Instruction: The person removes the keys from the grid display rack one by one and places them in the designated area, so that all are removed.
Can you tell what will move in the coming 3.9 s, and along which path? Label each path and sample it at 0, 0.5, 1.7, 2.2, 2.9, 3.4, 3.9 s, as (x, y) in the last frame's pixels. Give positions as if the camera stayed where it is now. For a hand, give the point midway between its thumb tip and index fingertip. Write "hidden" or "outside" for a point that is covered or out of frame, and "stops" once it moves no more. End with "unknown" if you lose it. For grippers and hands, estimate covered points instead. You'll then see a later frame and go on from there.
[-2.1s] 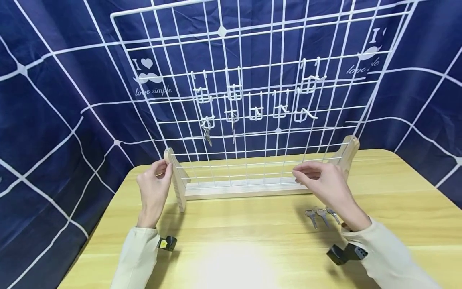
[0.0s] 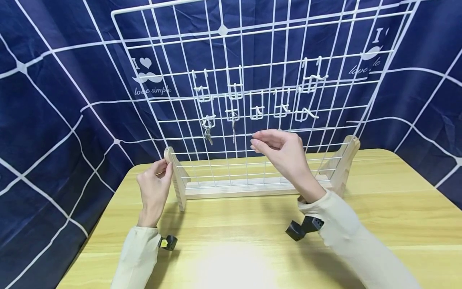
right hand: (260, 139) (252, 137) (242, 128) (243, 125) (244, 126) (244, 126) (244, 133)

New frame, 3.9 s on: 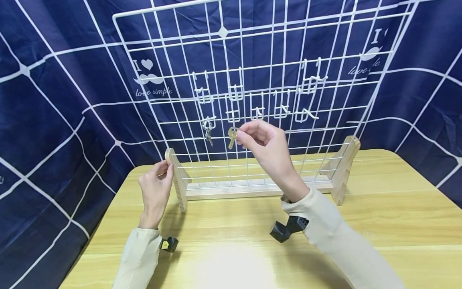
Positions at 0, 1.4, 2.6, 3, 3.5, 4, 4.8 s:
silver key with ring: (232, 137) (257, 164) (272, 179) (288, 188) (299, 205) (301, 214) (302, 216)
right hand: (245, 133) (269, 160) (286, 176) (296, 183) (305, 197) (308, 206) (309, 210)

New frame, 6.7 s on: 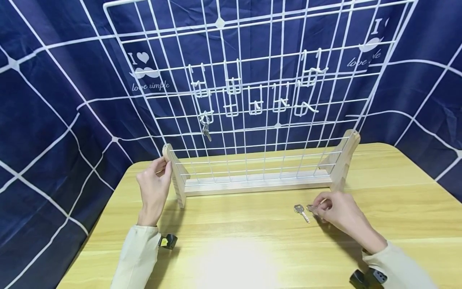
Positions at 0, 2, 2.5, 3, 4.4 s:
right hand: (323, 210) (308, 212) (308, 209) (299, 180) (259, 146)

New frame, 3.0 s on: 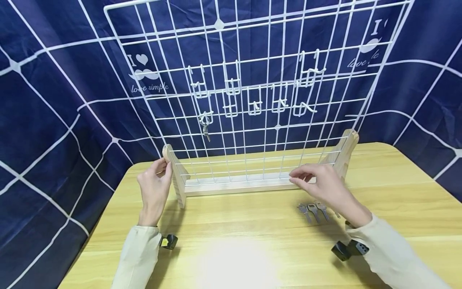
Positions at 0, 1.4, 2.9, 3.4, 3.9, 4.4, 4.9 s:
right hand: (298, 179) (258, 146) (229, 137) (220, 134) (212, 134) (214, 133) (216, 130)

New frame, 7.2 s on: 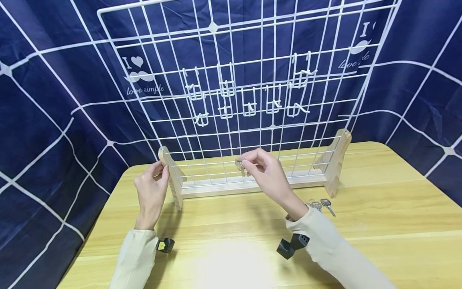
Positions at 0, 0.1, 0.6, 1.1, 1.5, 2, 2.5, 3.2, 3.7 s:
silver key with ring: (240, 166) (245, 170) (264, 181) (281, 194) (290, 210) stops
right hand: (251, 164) (254, 167) (275, 177) (293, 192) (300, 204) (300, 210) (305, 210) stops

